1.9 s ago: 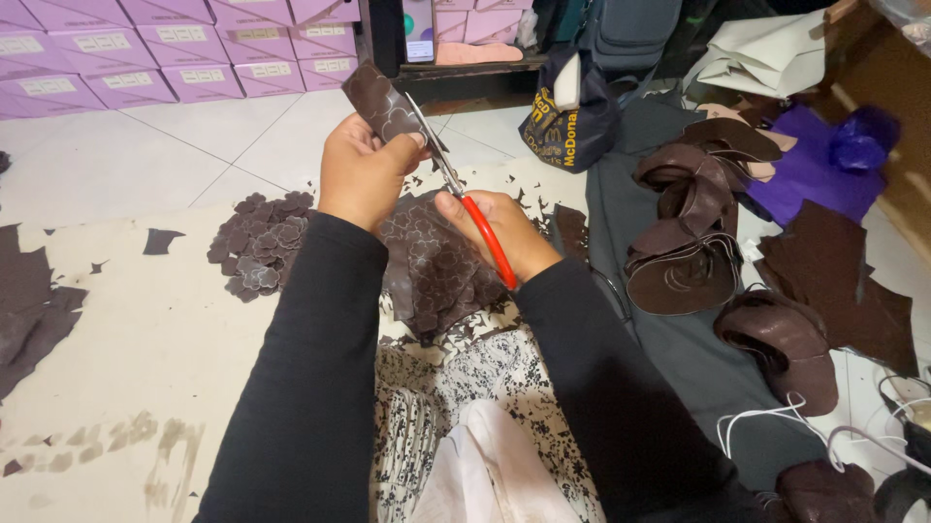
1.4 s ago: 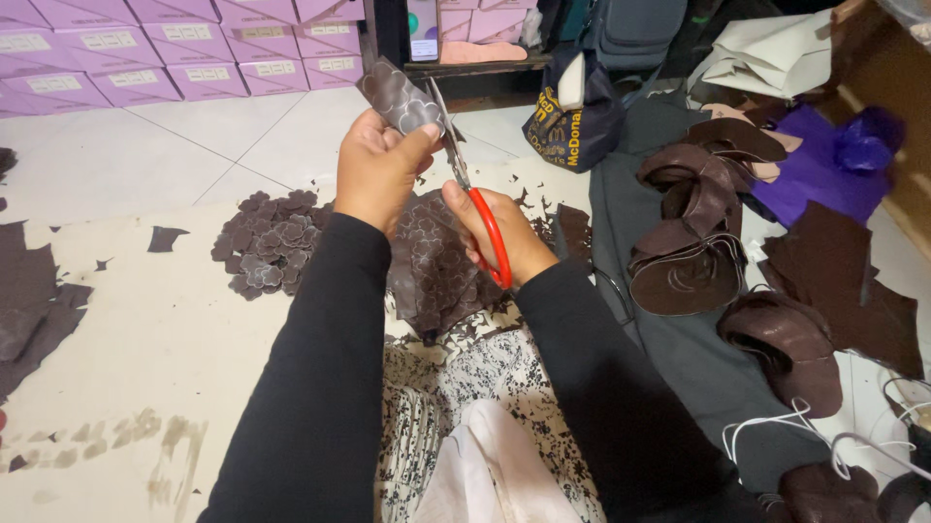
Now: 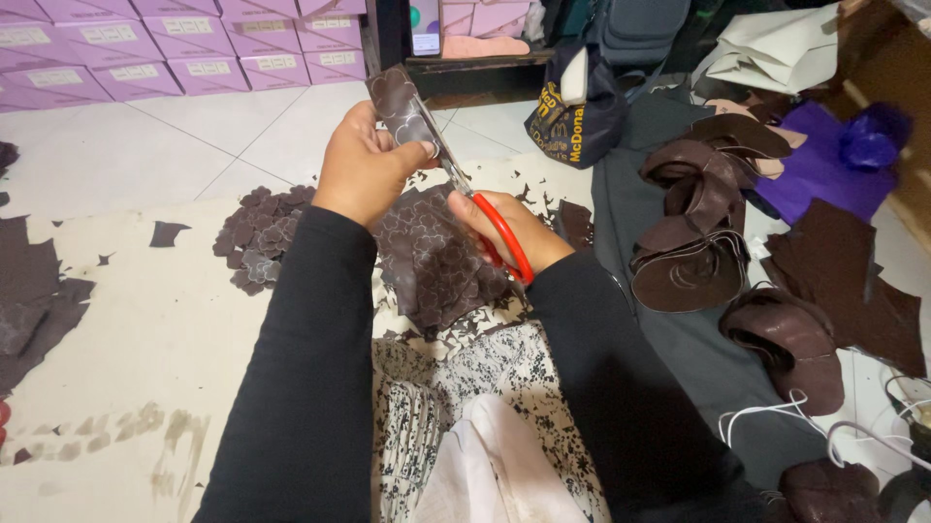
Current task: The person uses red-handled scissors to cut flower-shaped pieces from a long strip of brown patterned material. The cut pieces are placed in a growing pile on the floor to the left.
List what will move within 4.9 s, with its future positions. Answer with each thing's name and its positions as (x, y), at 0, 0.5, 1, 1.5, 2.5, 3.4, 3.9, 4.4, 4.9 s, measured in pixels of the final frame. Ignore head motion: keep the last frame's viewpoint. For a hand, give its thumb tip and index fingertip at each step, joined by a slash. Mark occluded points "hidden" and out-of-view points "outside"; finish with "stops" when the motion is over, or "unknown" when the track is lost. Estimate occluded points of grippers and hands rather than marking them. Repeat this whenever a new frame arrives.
brown flower-patterned strip: (403, 113) (401, 112) (412, 116) (406, 113) (405, 101) (418, 98) (427, 92) stops
left hand: (429, 145)/(413, 112) (429, 138)/(421, 119) (436, 126)/(424, 116) (428, 125)/(414, 115) (413, 123)/(408, 104) (419, 124)/(404, 99) (427, 121)/(434, 123) stops
right hand: (454, 195)/(477, 232) (458, 194)/(467, 234) (461, 177)/(472, 221) (455, 178)/(469, 222) (439, 194)/(451, 230) (445, 189)/(466, 232) (444, 184)/(460, 222) (450, 186)/(459, 225) (452, 189)/(456, 224)

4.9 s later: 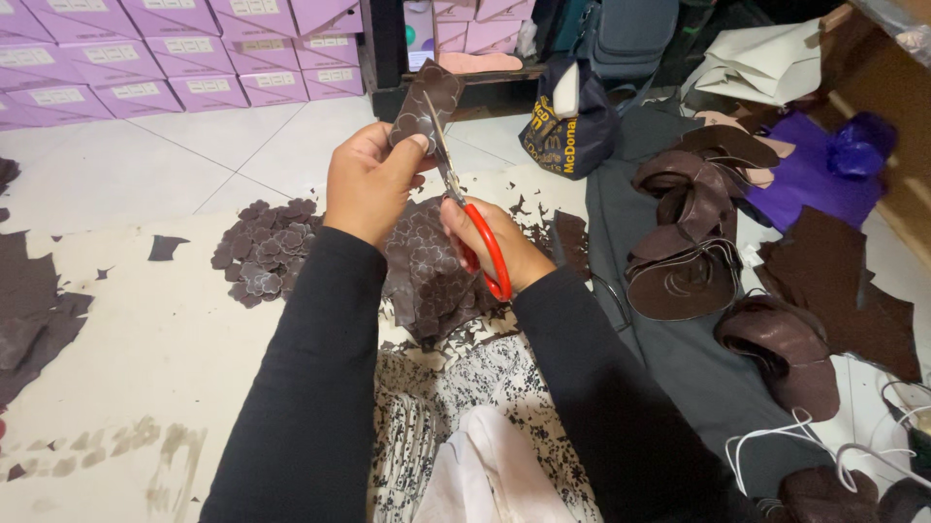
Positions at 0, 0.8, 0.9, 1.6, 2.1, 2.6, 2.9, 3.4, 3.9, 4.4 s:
left hand: (419, 137)/(425, 142) (408, 139)/(415, 146) (408, 140)/(414, 147) (420, 146)/(410, 142) (426, 134)/(412, 141) (425, 133)/(409, 138) (422, 128)/(407, 134) (416, 133)/(400, 136) (428, 133)/(425, 136) (422, 135)/(427, 143)

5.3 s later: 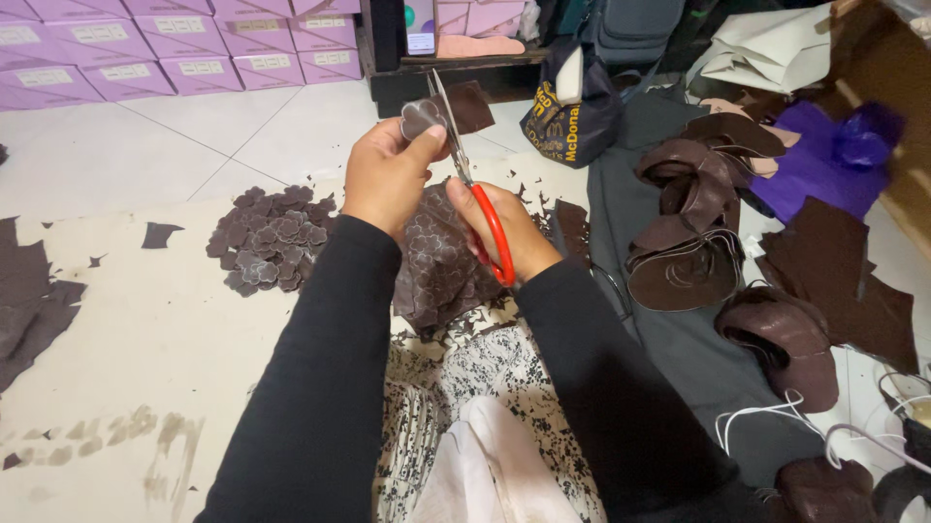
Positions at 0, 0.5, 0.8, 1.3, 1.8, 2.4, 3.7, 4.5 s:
brown flower-patterned strip: (444, 113) (435, 117) (436, 121) (433, 115) (431, 115) (433, 118) (426, 120) (423, 117)
left hand: (439, 125)/(442, 124) (426, 120)/(429, 120) (429, 114)/(436, 117) (423, 113)/(433, 117) (420, 109)/(431, 114) (422, 115)/(429, 120) (417, 114)/(423, 118) (411, 105)/(412, 109)

